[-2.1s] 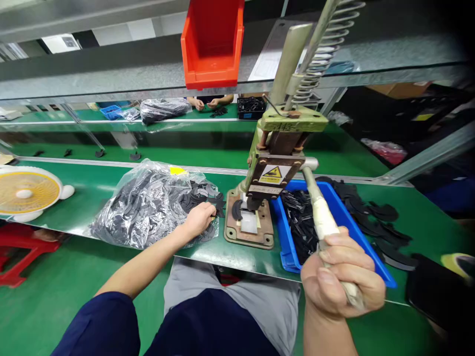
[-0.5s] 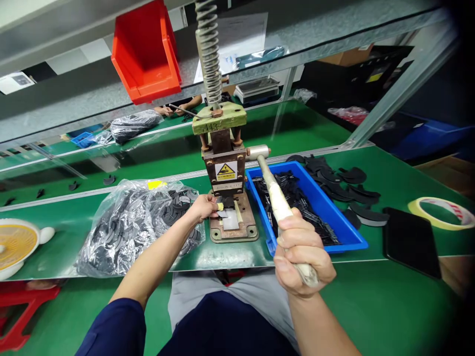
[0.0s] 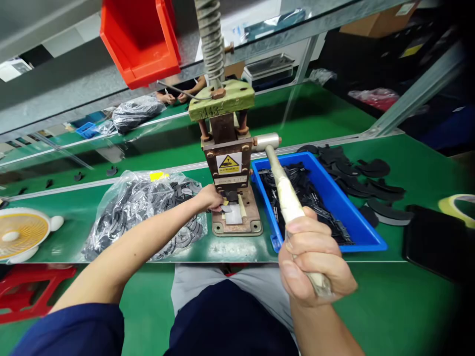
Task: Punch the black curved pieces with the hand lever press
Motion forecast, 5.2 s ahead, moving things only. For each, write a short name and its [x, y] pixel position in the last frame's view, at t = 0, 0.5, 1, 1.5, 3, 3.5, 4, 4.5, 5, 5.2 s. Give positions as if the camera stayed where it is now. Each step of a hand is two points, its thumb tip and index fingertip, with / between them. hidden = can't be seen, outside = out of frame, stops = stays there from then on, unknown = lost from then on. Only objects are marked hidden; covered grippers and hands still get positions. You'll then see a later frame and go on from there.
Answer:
tape-wrapped press lever: [290, 205] [291, 193] [379, 134] stops
black curved piece: [221, 200] [220, 200] [219, 199] [216, 223] [206, 238] [156, 158] [140, 164] [125, 170] stops
right hand: [281, 259]/[293, 269] [282, 258]/[295, 269] [264, 192]/[289, 164] [224, 228]/[225, 237] [229, 245]/[228, 243] [232, 255]/[228, 252] unknown

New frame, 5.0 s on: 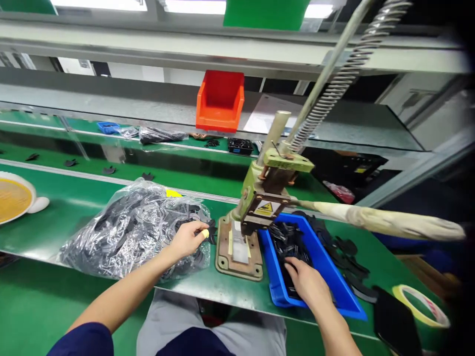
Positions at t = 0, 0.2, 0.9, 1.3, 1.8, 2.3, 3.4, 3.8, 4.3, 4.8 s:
tape-wrapped press lever: [375, 220] [375, 220] [375, 220] [375, 220] [375, 220] [375, 220] [334, 257] [310, 258] [298, 253] [295, 249]
small black plastic strip: hidden hidden [259, 294] [251, 296] [253, 286] [243, 262] [238, 238] hidden hidden hidden
left hand: [206, 232]/[210, 229] [215, 240]/[220, 237] [253, 291]/[256, 290] [247, 295]/[251, 292] [239, 288]/[247, 282] [234, 261]/[239, 263] [229, 240]/[238, 240] [212, 229]/[215, 227] [205, 226]/[207, 221] [202, 224]/[202, 222]
right hand: [288, 262]/[283, 261] [291, 259]/[287, 259] [257, 297]/[255, 290] [250, 301]/[251, 297] [253, 285]/[249, 287] [253, 277]/[251, 282] [351, 308]/[340, 315] [319, 301]/[319, 316] [314, 302]/[316, 314] [314, 301]/[316, 312]

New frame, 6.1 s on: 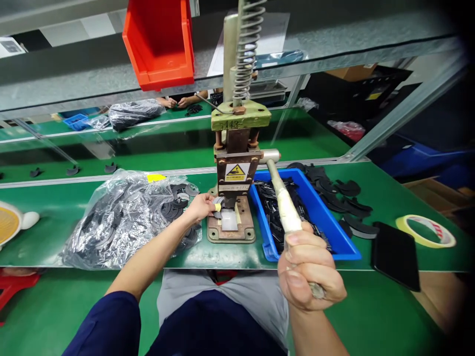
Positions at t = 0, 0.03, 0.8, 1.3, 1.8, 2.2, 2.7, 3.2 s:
left hand: [224, 208]/[214, 203] [224, 208]/[214, 203] [219, 210]/[215, 206] [223, 210]/[218, 207] [201, 212]/[198, 206] [199, 215]/[202, 203] [195, 212]/[201, 211] [194, 210]/[193, 207]

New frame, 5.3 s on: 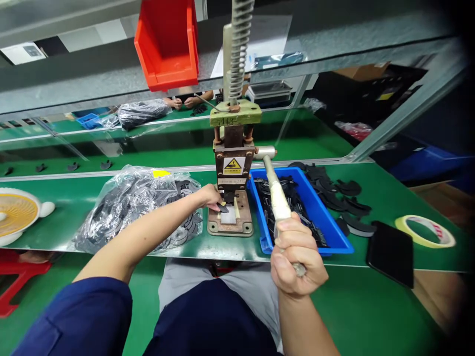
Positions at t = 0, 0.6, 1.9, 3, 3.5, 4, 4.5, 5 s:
tape-wrapped press lever: [280, 202] [354, 139] [350, 147] stops
black curved piece: [222, 200] [214, 201] [212, 237] hidden [136, 160] [133, 161] stops
left hand: [223, 201]/[220, 197] [216, 204]/[212, 200] [210, 239]/[214, 235] unknown
right hand: [276, 252]/[282, 261] [286, 175]/[338, 121] [212, 244]/[213, 251] unknown

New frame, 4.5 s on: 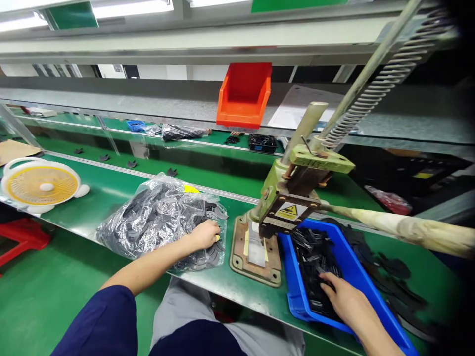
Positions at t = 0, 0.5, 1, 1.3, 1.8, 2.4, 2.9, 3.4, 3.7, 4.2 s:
tape-wrapped press lever: [401, 225] [401, 225] [401, 225] [401, 225] [401, 225] [401, 225] [401, 225] [391, 256] [343, 268] [340, 265]
small black plastic strip: hidden [284, 279] [268, 296] [263, 293] [261, 281] [258, 256] [257, 237] [258, 238] [254, 237] hidden
left hand: [217, 236]/[217, 238] [259, 269]/[265, 265] [257, 293]/[264, 294] [254, 289]/[257, 291] [254, 289]/[260, 288] [253, 255]/[255, 257] [248, 237]/[254, 240] [245, 238]/[256, 240] [243, 236]/[251, 238] [214, 227]/[215, 225]
right hand: [321, 279]/[317, 277] [287, 284]/[289, 280] [268, 302]/[272, 300] [263, 301]/[269, 297] [263, 281]/[265, 276] [273, 278]/[271, 289] [364, 295]/[352, 293] [435, 320]/[401, 312] [346, 319]/[346, 335] [346, 318]/[344, 334]

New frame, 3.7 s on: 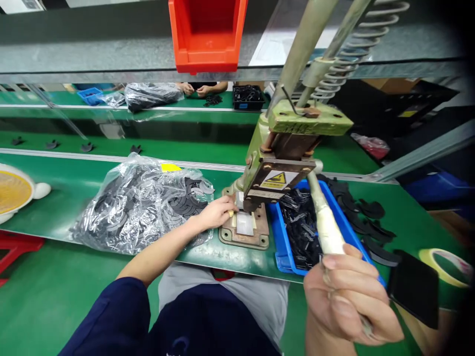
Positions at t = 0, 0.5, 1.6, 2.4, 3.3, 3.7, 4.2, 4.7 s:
black curved piece: hidden [199, 203] [235, 211] [234, 209] stops
left hand: [228, 211]/[237, 211] [198, 207]/[200, 204] [242, 210]/[234, 206] [235, 211]/[232, 208] [201, 220]/[207, 215] [204, 220]/[211, 219] [203, 218]/[204, 218] [201, 215]/[208, 214]
right hand: [333, 293]/[331, 303] [333, 293]/[329, 303] [331, 291]/[332, 301] [343, 298]/[337, 309] [333, 294]/[337, 306] [330, 290]/[334, 304] stops

